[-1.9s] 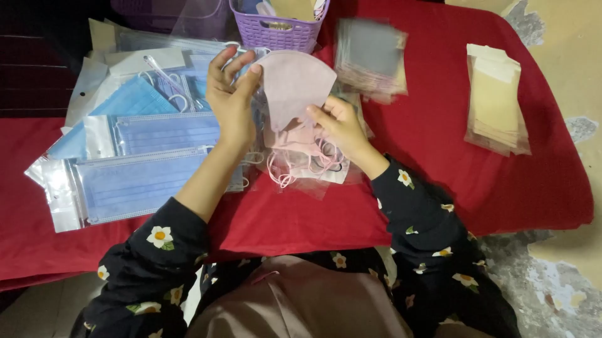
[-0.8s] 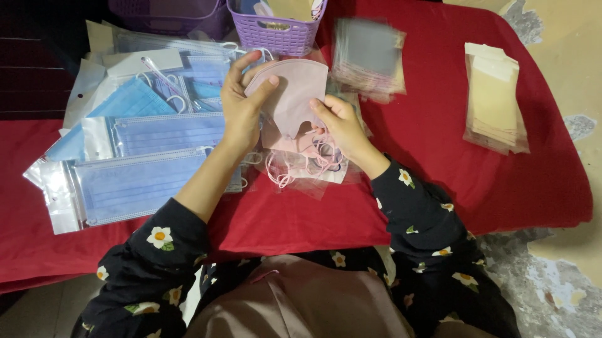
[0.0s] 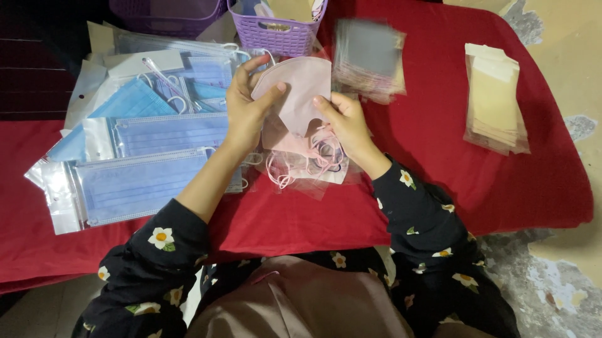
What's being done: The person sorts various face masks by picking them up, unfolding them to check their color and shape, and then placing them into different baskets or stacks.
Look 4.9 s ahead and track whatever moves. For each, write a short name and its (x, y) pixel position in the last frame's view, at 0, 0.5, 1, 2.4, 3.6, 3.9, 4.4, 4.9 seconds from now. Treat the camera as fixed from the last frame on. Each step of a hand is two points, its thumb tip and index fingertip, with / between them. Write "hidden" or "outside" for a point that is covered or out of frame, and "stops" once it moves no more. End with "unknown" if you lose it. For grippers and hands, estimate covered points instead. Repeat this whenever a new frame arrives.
pale pink face mask: (298, 90) (301, 90) (306, 88) (303, 78) (305, 71) (311, 75) (317, 67) (315, 64)
clear plastic sleeve: (280, 73) (284, 73) (289, 72) (293, 72) (303, 65) (309, 61) (316, 56) (317, 58)
left hand: (284, 84)/(268, 60) (286, 86)/(268, 59) (288, 89)/(271, 55) (302, 97)/(286, 67) (295, 90)/(287, 83) (290, 88)/(292, 89) (302, 107)/(307, 101) (316, 111)/(325, 100)
right hand: (316, 99)/(313, 107) (314, 102)/(325, 113) (316, 98)/(319, 103) (312, 97)/(318, 94) (318, 96)/(322, 91) (317, 94)/(327, 85) (327, 82)/(328, 86) (326, 83)/(328, 84)

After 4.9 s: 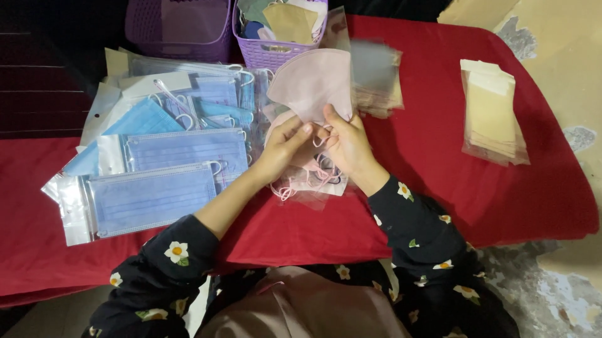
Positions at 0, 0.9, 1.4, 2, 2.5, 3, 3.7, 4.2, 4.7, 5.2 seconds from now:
pale pink face mask: (314, 83) (312, 84) (301, 94) (298, 87) (279, 83) (317, 153) stops
clear plastic sleeve: (314, 77) (313, 83) (301, 94) (300, 91) (292, 90) (295, 117) (295, 117) (295, 117) (295, 117) hidden
yellow face mask: (291, 23) (291, 23) (291, 23) (291, 23) (291, 23) (291, 23) (279, 15) (275, 18) outside (285, 100)
left hand: (316, 126)/(324, 116) (330, 164)/(319, 120) (307, 115)/(298, 137) (285, 98)/(295, 122) (261, 90)/(272, 98) (298, 118)/(296, 90) (322, 162)/(326, 134) (322, 160)/(325, 132) (323, 164)/(326, 131) (290, 109)/(274, 92)
right hand: (325, 100)/(327, 101) (326, 104)/(327, 101) (314, 115)/(316, 108) (327, 108)/(328, 96) (359, 88)/(359, 77) (364, 88)/(365, 81) (275, 24)/(289, 20) (282, 45)/outside (303, 20)/outside (313, 139)/(298, 110)

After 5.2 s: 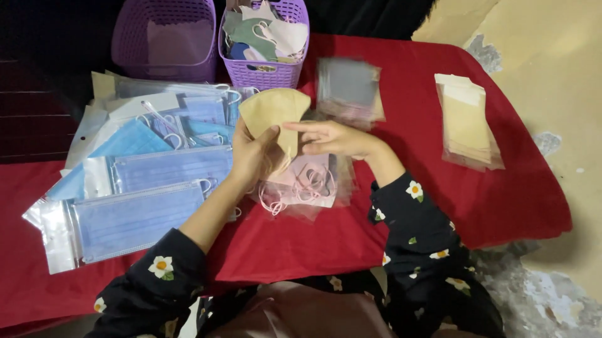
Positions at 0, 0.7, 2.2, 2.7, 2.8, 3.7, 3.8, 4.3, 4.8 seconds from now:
yellow face mask: (274, 117) (298, 145) (298, 145) (287, 146) (288, 145) (290, 141) (292, 136) (301, 119) (298, 119)
clear plastic sleeve: (348, 86) (347, 85) (289, 114) (251, 98) (252, 95) (234, 91) (229, 89) (224, 90) (230, 89)
left hand: (278, 125)/(262, 110) (294, 143)/(289, 128) (278, 122)/(267, 102) (258, 109)/(242, 94) (257, 109)/(241, 93) (241, 102)/(225, 89) (237, 100)/(222, 89) (235, 98)/(221, 90) (245, 101)/(232, 92)
right hand: (303, 153)/(286, 126) (360, 104)/(359, 101) (315, 106)/(320, 85) (300, 160)/(308, 133) (301, 162)/(312, 136) (302, 149)/(331, 143) (301, 139)/(326, 140) (315, 115)/(314, 106) (309, 118)/(309, 113)

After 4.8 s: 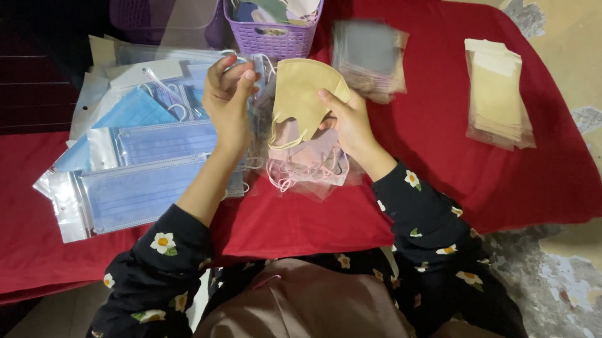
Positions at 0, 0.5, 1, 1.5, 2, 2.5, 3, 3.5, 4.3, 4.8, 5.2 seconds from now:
yellow face mask: (307, 92) (302, 96) (302, 101) (300, 101) (297, 107) (285, 96) (283, 94) (285, 92) (289, 92) (285, 85) (287, 80)
clear plastic sleeve: (230, 56) (233, 58) (236, 60) (245, 64) (252, 70) (256, 68) (258, 70) (262, 72) (272, 75) (271, 73) (277, 73)
left hand: (249, 71)/(235, 61) (257, 74)/(242, 60) (256, 75)/(244, 61) (261, 76)/(248, 59) (269, 82)/(257, 61) (262, 78)/(244, 56) (271, 82)/(254, 61) (275, 86)/(261, 64) (283, 91)/(271, 67) (276, 87)/(259, 61) (289, 95)/(266, 67)
right hand: (320, 91)/(320, 85) (316, 94)/(311, 89) (313, 97)/(311, 90) (313, 98)/(308, 97) (308, 101)/(302, 101) (296, 114)/(300, 126) (299, 109)/(293, 113) (301, 107)/(308, 121) (307, 102)/(311, 115) (302, 107)/(301, 115) (308, 99)/(306, 108)

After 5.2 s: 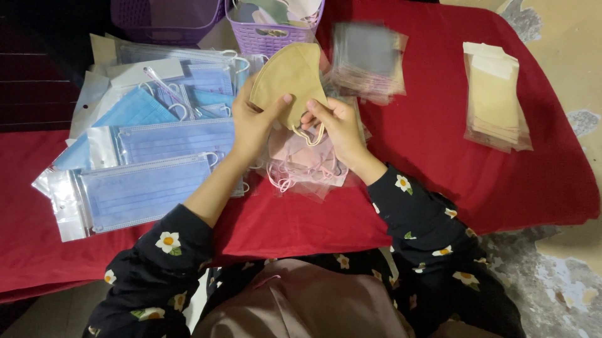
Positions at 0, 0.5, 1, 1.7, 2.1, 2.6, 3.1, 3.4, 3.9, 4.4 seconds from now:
yellow face mask: (289, 81) (290, 79) (298, 85) (299, 84) (308, 77) (305, 74) (301, 75) (294, 82) (291, 78) (303, 76)
clear plastic sleeve: (278, 73) (280, 73) (285, 75) (289, 77) (304, 70) (303, 70) (297, 72) (289, 79) (290, 78) (303, 76)
left hand: (290, 96)/(267, 67) (289, 93)/(270, 72) (293, 98)/(277, 72) (299, 100)/(282, 73) (296, 98)/(285, 75) (296, 108)/(288, 106) (289, 109)/(281, 101) (292, 90)/(282, 80) (283, 92)/(280, 92) (297, 108)/(295, 103)
right hand: (309, 100)/(307, 109) (305, 102)/(304, 107) (311, 99)/(323, 97) (308, 102)/(311, 104) (317, 92)/(319, 95) (316, 93)/(319, 104) (315, 95)/(318, 105) (310, 95)/(312, 109) (312, 96)/(312, 106) (319, 99)/(314, 102)

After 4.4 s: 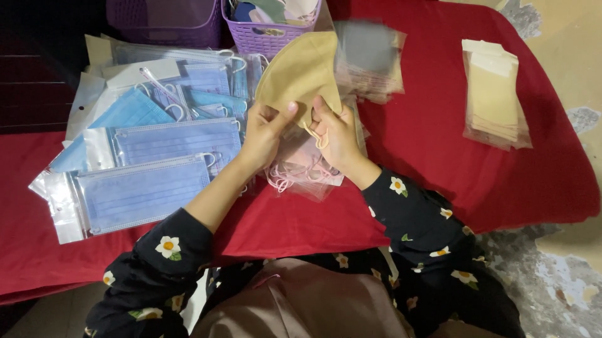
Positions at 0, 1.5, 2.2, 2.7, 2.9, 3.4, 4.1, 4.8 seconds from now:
yellow face mask: (301, 75) (261, 54) (306, 102) stops
clear plastic sleeve: (301, 75) (273, 61) (308, 109) stops
gray-green face mask: (267, 9) (267, 9) (267, 9) (267, 9) outside outside outside (302, 120)
left hand: (295, 107)/(294, 102) (254, 86)/(270, 87) (306, 121)/(305, 94) (314, 143)/(319, 127) (313, 143)/(317, 127) (312, 140)/(316, 125) (312, 142)/(318, 125) (267, 95)/(258, 73)
right hand: (317, 98)/(312, 101) (338, 81)/(332, 67) (339, 48)/(335, 36) (272, 18)/(261, 19) (260, 19)/(253, 15) (267, 20)/outside outside (361, 62)/(359, 51)

